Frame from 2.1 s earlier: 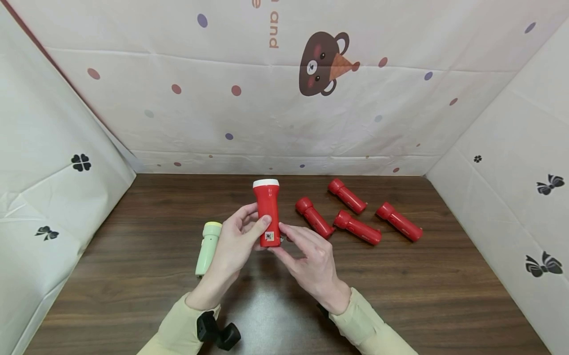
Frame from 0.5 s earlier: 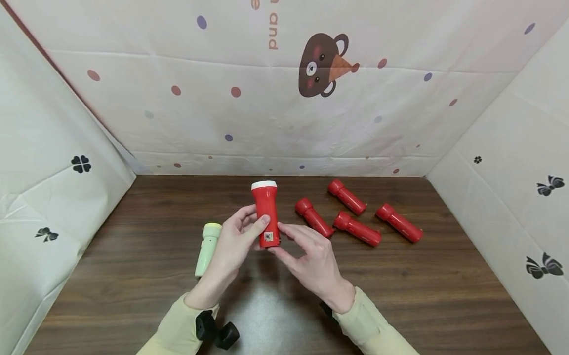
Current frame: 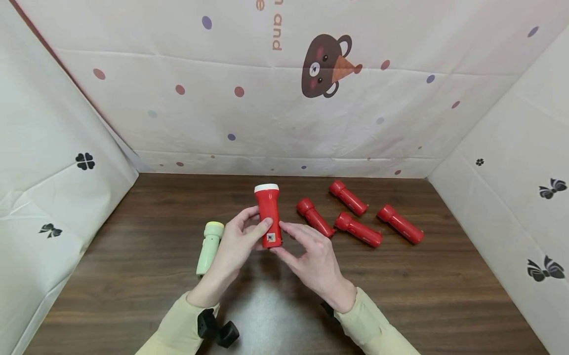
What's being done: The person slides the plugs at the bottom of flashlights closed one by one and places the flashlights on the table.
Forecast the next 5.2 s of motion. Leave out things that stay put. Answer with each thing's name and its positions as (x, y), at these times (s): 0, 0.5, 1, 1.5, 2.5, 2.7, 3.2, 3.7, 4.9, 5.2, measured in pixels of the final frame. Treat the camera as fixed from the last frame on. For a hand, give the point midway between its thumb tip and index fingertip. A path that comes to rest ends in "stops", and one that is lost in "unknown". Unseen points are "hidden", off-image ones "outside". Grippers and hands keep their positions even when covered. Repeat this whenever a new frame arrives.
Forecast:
red flashlight with white rim: (269, 216) (266, 224) (263, 234) (254, 242) (247, 247) stops
left hand: (268, 216) (265, 223) (262, 235) (255, 243) (245, 249) (244, 249) (243, 251) (243, 252) (241, 250) (240, 245)
right hand: (276, 240) (273, 247) (268, 257) (260, 264) (251, 270) (251, 271) (253, 275) (253, 276) (253, 275) (255, 267)

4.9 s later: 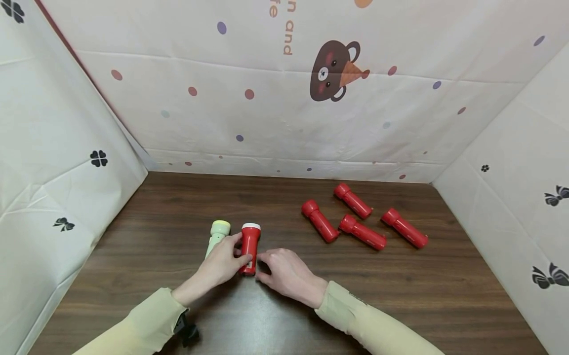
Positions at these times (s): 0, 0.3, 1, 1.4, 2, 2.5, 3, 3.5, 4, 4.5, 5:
all-red flashlight: (320, 221) (320, 221) (320, 221) (320, 221) (320, 221) (320, 221) (320, 220) (320, 221) (321, 219) (321, 214) (325, 208)
left hand: (247, 248) (246, 244) (250, 234) (260, 229) (273, 227) (285, 228) (293, 229) (307, 228) (312, 228) (317, 227) (325, 224)
right hand: (259, 274) (261, 266) (279, 252) (294, 240) (314, 223) (319, 218) (320, 221) (321, 221) (322, 218) (323, 213) (328, 206)

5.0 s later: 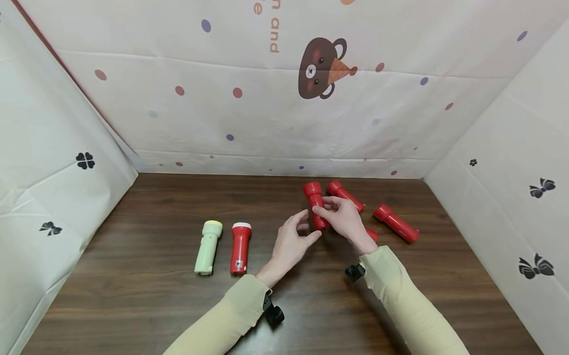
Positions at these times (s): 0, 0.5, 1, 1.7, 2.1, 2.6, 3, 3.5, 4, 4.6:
all-red flashlight: (317, 206) (319, 204) (319, 201) (311, 204) (304, 210) (297, 214) (293, 216) (290, 221) stops
left hand: (316, 222) (320, 220) (319, 218) (310, 224) (303, 230) (296, 236) (292, 241) (288, 246) stops
right hand: (320, 204) (322, 201) (323, 199) (316, 204) (310, 211) (303, 215) (298, 218) (294, 223) (294, 226) (293, 227)

